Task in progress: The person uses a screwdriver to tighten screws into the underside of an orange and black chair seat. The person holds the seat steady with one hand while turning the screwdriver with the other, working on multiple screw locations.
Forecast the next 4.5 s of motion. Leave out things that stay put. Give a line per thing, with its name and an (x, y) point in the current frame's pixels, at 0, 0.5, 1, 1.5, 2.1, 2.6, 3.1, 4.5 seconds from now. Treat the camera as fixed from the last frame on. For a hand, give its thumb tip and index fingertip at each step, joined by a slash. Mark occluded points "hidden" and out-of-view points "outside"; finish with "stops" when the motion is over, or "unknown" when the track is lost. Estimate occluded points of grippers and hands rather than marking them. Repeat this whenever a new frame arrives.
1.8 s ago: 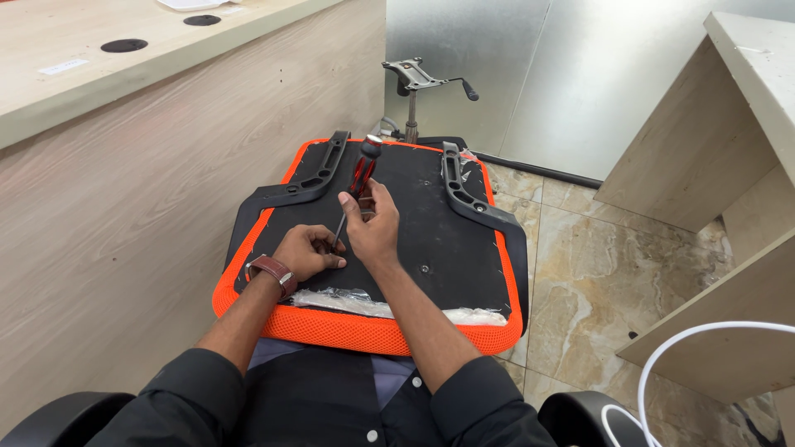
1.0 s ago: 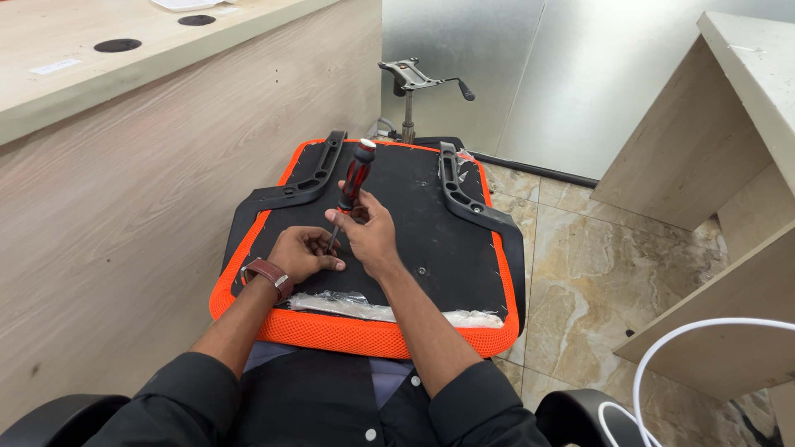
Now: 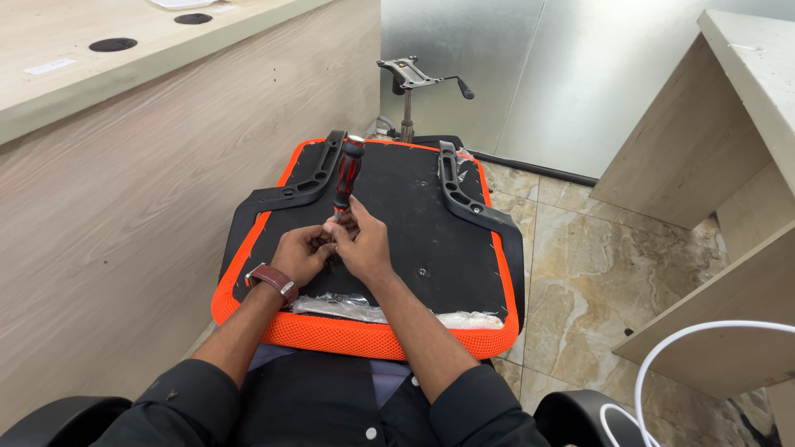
red and black screwdriver: (344, 190) (338, 193) (350, 190) (331, 191) (349, 191) (342, 186) (344, 186) (367, 194)
right hand: (329, 226)/(337, 196) (329, 232)/(330, 209) (329, 231)/(332, 209) (322, 233)/(325, 218) (327, 229)/(335, 213) (326, 197)/(330, 180) (330, 193)/(333, 174) (355, 209)/(366, 187)

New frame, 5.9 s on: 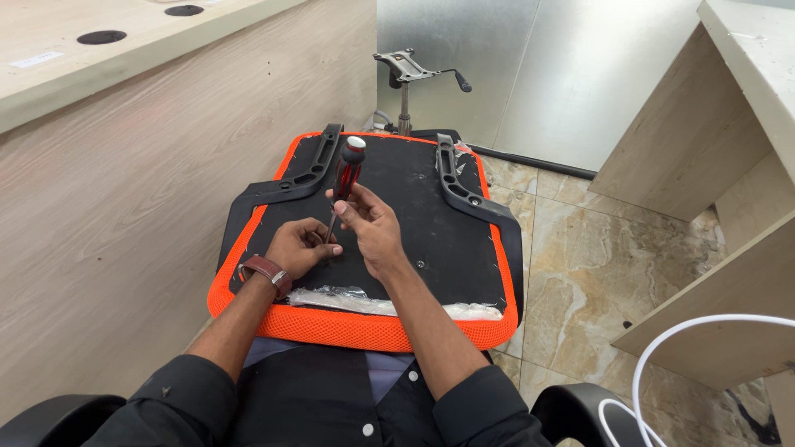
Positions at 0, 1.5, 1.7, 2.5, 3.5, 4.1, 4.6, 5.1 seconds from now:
red and black screwdriver: (343, 189) (343, 184) (352, 185) (367, 186) (385, 188) (381, 190) stops
left hand: (339, 251)/(331, 243) (340, 255)/(341, 239) (343, 252)/(345, 239) (344, 254)/(343, 233) (353, 254)/(352, 238) stops
right hand: (338, 205)/(338, 185) (325, 201)/(332, 186) (335, 201)/(341, 188) (347, 203)/(355, 187) (363, 198)/(370, 189) (360, 201)/(365, 198) (355, 201)/(363, 206) (358, 203)/(364, 210)

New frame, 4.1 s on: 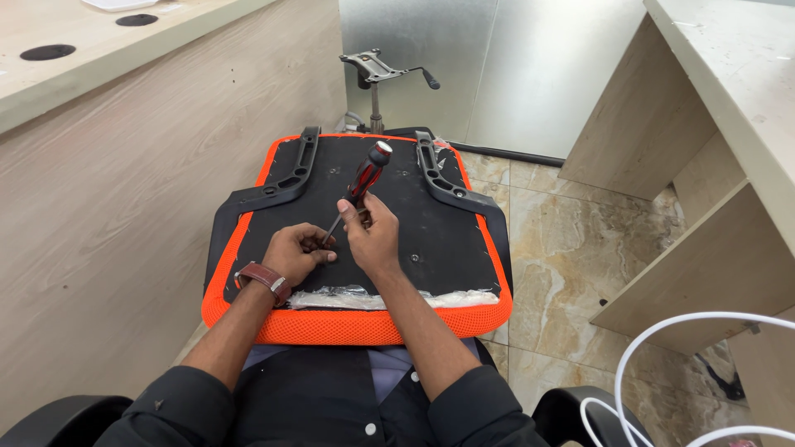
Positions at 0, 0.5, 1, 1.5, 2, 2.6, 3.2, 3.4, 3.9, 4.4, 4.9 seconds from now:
red and black screwdriver: (359, 189) (355, 190) (358, 191) (353, 191) (322, 180) (318, 181) (330, 182) (328, 178) (326, 179) (330, 182) (337, 185)
left hand: (333, 258)/(331, 243) (329, 255)/(327, 241) (333, 256)/(330, 242) (328, 256)/(325, 244) (326, 259)/(321, 245) (321, 256)/(322, 238) (326, 255)/(318, 244) stops
right hand: (339, 202)/(344, 198) (334, 202)/(342, 206) (337, 204)/(344, 210) (333, 202)/(339, 207) (309, 195)/(316, 173) (313, 199)/(321, 169) (324, 196)/(336, 168) (321, 195)/(332, 167) (315, 193)/(321, 166) (316, 204)/(326, 172) (324, 200)/(333, 172)

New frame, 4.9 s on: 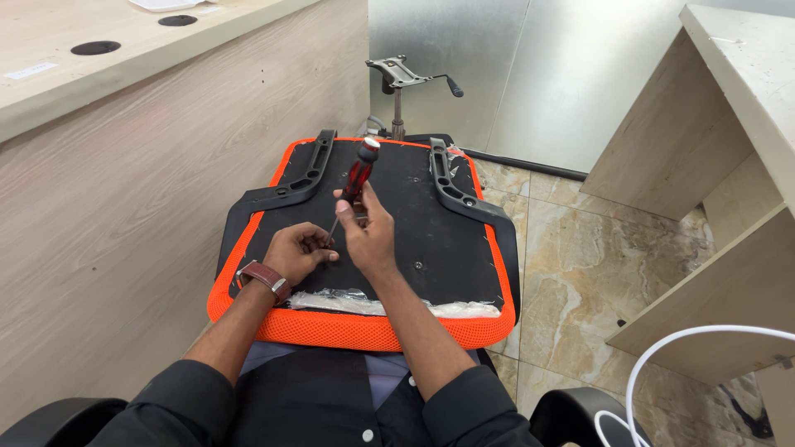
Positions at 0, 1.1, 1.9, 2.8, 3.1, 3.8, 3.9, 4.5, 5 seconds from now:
red and black screwdriver: (353, 189) (348, 188) (354, 186) (329, 189) (366, 188) (366, 192) (368, 193) (370, 190) (359, 185)
right hand: (339, 203)/(349, 176) (324, 204)/(348, 177) (342, 199)/(356, 170) (325, 212)/(332, 189) (356, 198)/(370, 181) (350, 199)/(369, 179) (351, 199)/(371, 179) (356, 197)/(375, 174) (344, 198)/(359, 171)

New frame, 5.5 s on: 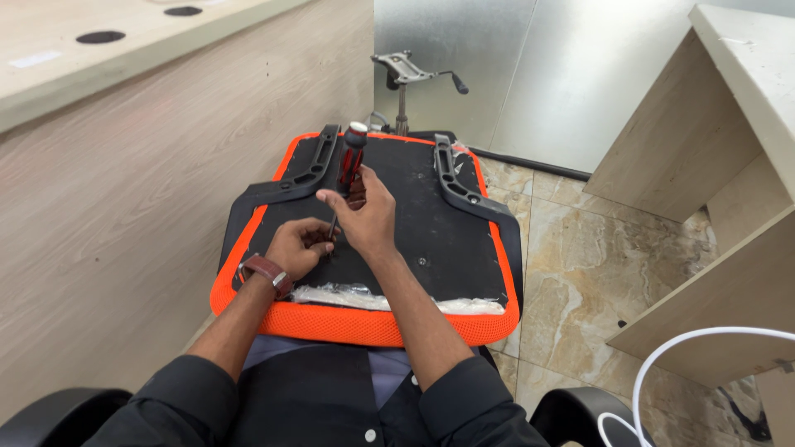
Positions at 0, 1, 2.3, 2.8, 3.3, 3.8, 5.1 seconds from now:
left hand: (333, 246)/(337, 234) (334, 248)/(335, 237) (337, 240)/(334, 235) (318, 238)/(334, 210) (310, 240)/(325, 203) (339, 237)/(340, 226) (332, 232)/(338, 221)
right hand: (318, 193)/(345, 171) (335, 189)/(341, 164) (323, 198)/(346, 181) (344, 192)/(355, 166) (340, 192)/(356, 163) (328, 199)/(353, 179) (331, 190)/(331, 166)

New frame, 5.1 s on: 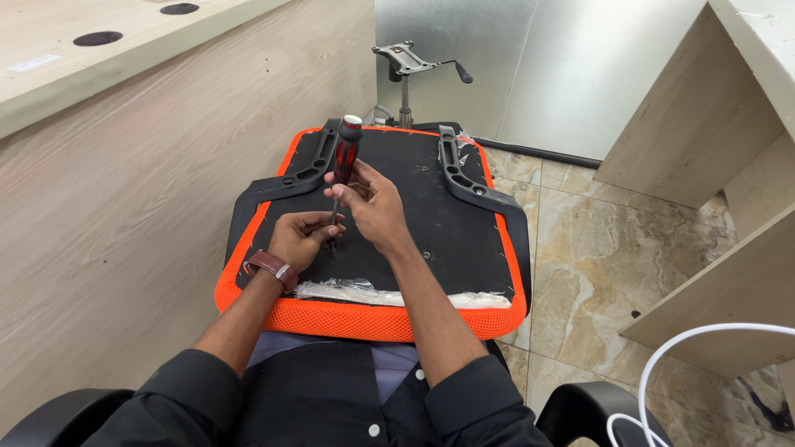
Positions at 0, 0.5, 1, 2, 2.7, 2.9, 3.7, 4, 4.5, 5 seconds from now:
red and black screwdriver: (342, 173) (348, 173) (355, 175) (359, 181) (355, 179) (350, 185) (347, 182) (345, 176) (355, 172) (357, 179)
right hand: (333, 187)/(333, 163) (334, 186)/(337, 162) (332, 190)/(351, 169) (336, 199)/(349, 180) (345, 196)/(346, 178) (332, 206)/(343, 190) (330, 205)/(343, 191) (332, 197)/(336, 181) (346, 193)/(344, 170) (338, 193)/(339, 180)

